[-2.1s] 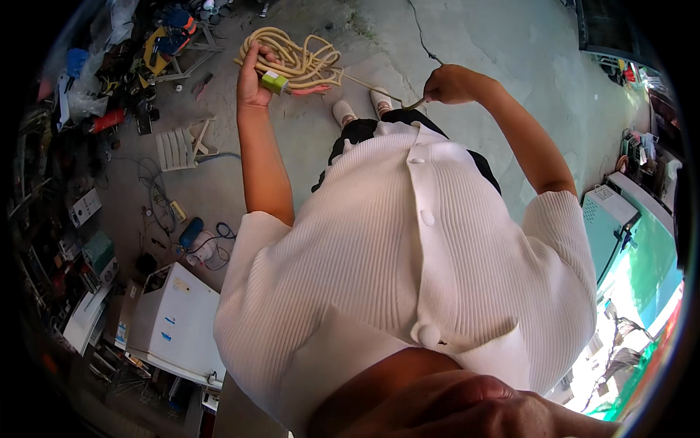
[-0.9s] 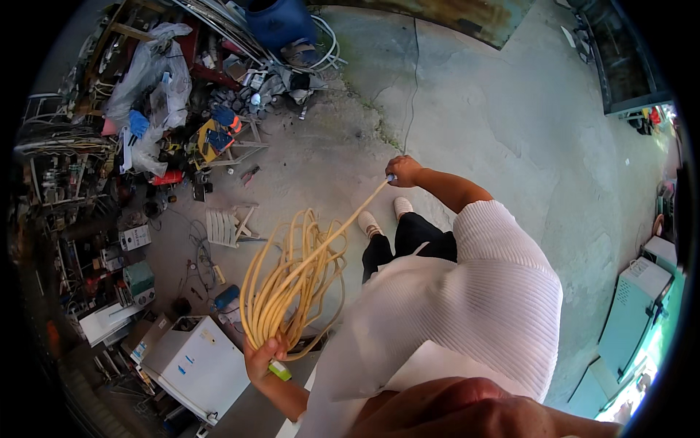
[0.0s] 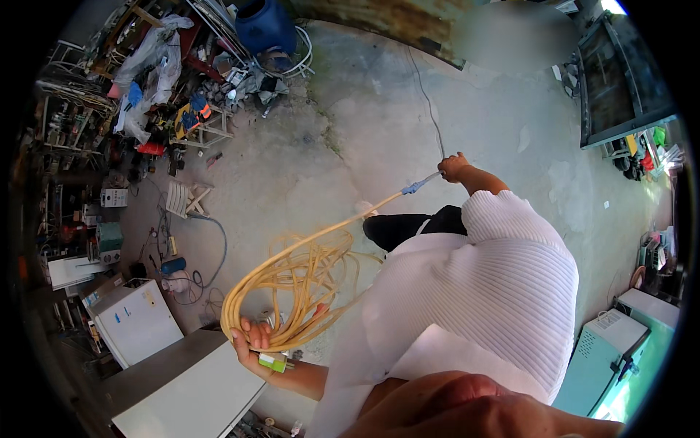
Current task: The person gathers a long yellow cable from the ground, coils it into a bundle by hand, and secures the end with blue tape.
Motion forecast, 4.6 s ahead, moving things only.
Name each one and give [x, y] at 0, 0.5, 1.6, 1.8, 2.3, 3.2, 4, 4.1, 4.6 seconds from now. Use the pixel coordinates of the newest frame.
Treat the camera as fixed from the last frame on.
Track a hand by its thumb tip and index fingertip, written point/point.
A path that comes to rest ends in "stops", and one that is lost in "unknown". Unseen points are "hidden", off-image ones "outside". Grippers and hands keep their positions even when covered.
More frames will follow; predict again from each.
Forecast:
yellow and grey extension cable: [287, 293] [404, 293] [628, 235] [651, 225] hidden [632, 194] [633, 146] [633, 137] [629, 102]
blue tape: [413, 187] [458, 174] [563, 135] [554, 140] [581, 277] [594, 158] [615, 121] [617, 117] [626, 95]
left hand: [226, 329]/[242, 327] [451, 335]/[444, 322] unknown
right hand: [445, 178]/[443, 173] [493, 158]/[491, 155] [578, 121]/[574, 118] [570, 110]/[565, 108] [553, 63]/[547, 62] [618, 59]/[614, 53] [638, 121]/[634, 119] [637, 114]/[632, 113] [628, 85]/[622, 82]

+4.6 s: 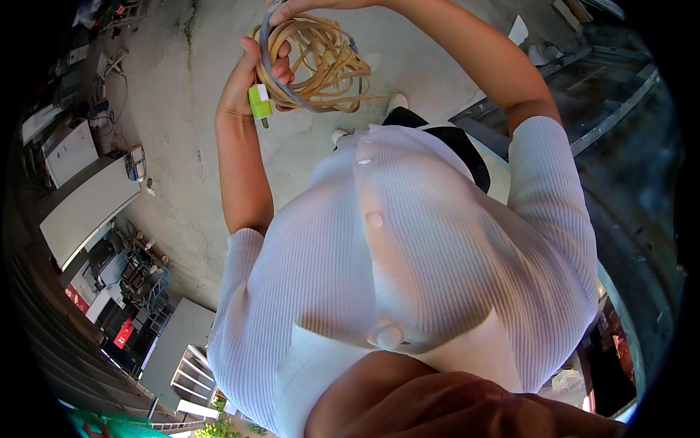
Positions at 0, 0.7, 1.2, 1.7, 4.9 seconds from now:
yellow and grey extension cable: [314, 64] outside outside hidden [244, 89]
left hand: [245, 39]/[283, 52] outside unknown
right hand: [276, 19]/[273, 11] outside outside outside unknown

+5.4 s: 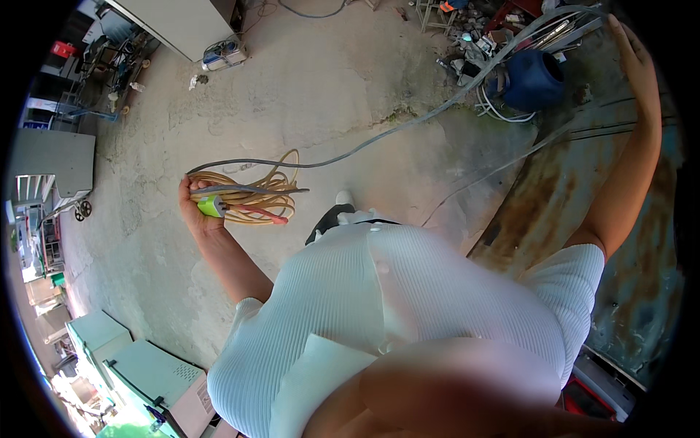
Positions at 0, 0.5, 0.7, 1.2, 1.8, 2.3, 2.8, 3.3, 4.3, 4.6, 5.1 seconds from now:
yellow and grey extension cable: [247, 195] [264, 255] [268, 241] [341, 171] [314, 102] [293, 95] [323, 101] [324, 120] [277, 121] [267, 94] [293, 26]
blue tape: hidden hidden hidden hidden hidden [360, 170] [461, 199] [435, 155] [411, 130] [439, 122] [461, 115]
left hand: [184, 178]/[189, 187] [191, 141]/[192, 159] [195, 129]/[202, 145] [333, 147]/[353, 137] [247, 102]/[307, 79] [195, 87]/[263, 47] [278, 33]/[283, 35] [302, 64]/[305, 67] [260, 68]/[264, 69] [249, 45]/[254, 47] [302, 18]/[303, 18]
right hand: [612, 25]/[607, 20] [542, 317]/[546, 301] [451, 307]/[460, 296] [354, 152]/[374, 149] [399, 160]/[399, 155] [356, 173]/[355, 171] [442, 207]/[440, 193] [417, 179]/[426, 163] [392, 150]/[422, 136] [435, 143]/[434, 125] [457, 129]/[448, 127]

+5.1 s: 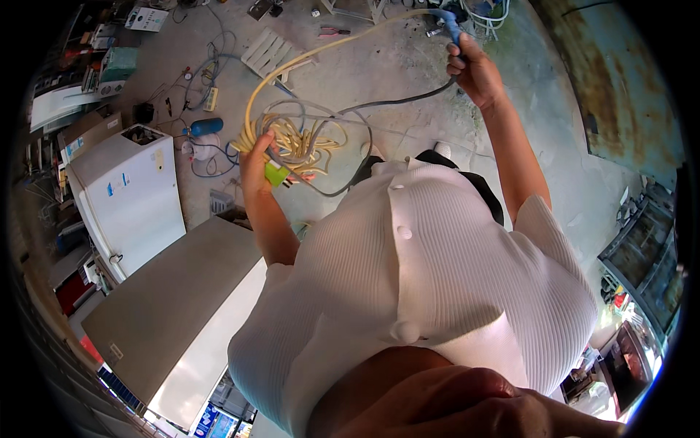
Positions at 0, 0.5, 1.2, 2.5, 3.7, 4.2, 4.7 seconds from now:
yellow and grey extension cable: [290, 142] [335, 56] [454, 61] [387, 84] [329, 54] [333, 51] [349, 50]
blue tape: [452, 25] [500, 83] [499, 179] [379, 104] [336, 47] [340, 47] [365, 49]
left hand: [272, 130]/[270, 131] [346, 62]/[342, 60] [463, 77]/[458, 77] [341, 92]/[328, 94] [339, 42]/[341, 46] [354, 37]/[354, 42] [372, 39]/[371, 45]
right hand: [465, 36]/[459, 42] [498, 90]/[489, 86] [491, 177]/[492, 175] [371, 100]/[375, 102] [328, 49]/[333, 52] [334, 51]/[338, 50] [359, 54]/[361, 50]

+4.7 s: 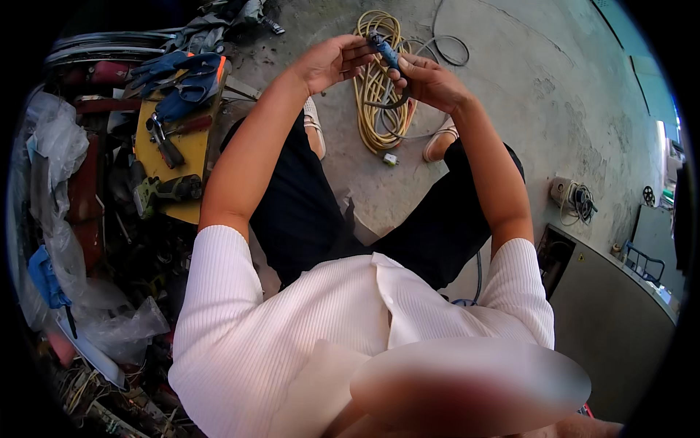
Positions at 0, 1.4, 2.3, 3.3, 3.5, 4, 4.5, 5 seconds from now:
blue tape: [386, 51] [380, 55] [389, 42] [395, 75] [396, 66] [386, 47] [386, 45] [396, 46]
left hand: [359, 36]/[370, 42] [395, 76]/[394, 78] [382, 47]/[381, 44] [383, 73]/[391, 69] [389, 64]/[395, 61] [378, 50]/[385, 54] [374, 43]/[381, 48] [378, 53]/[379, 49]
right hand: [404, 59]/[387, 59] [400, 53]/[390, 44] [425, 49]/[423, 14] [418, 48]/[410, 55] [421, 38]/[408, 43] [404, 56]/[395, 35] [399, 51]/[390, 50] [419, 44]/[413, 36]

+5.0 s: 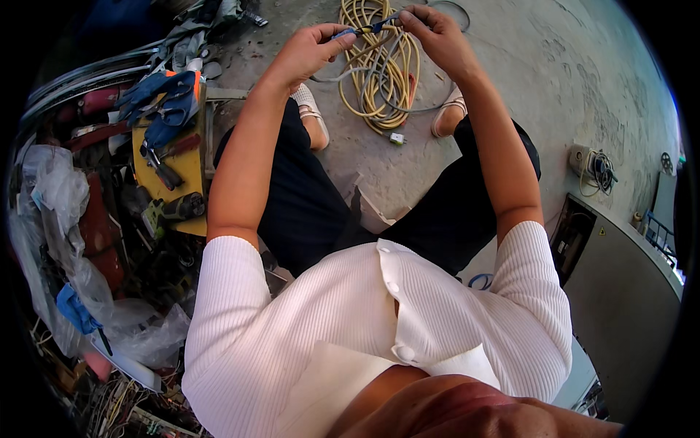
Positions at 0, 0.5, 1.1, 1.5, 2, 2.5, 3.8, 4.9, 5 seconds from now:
blue tape: [374, 27] [381, 40] [369, 26] [361, 33] [393, 55] [331, 7] [345, 15] [378, 24] [383, 28]
left hand: [354, 39]/[357, 33] [360, 53]/[359, 49] [356, 30]/[353, 33] [344, 27]/[342, 31] [387, 69]/[388, 62] [315, 11]/[326, 19] [328, 14]/[341, 24] [352, 39]/[344, 39] [363, 51]/[355, 49]
right hand: [399, 21]/[392, 13] [397, 23]/[390, 30] [403, 16]/[405, 22] [386, 46]/[391, 45] [390, 31]/[386, 37] [392, 27]/[382, 27] [359, 39]/[362, 24] [401, 16]/[406, 12] [405, 16]/[407, 6]

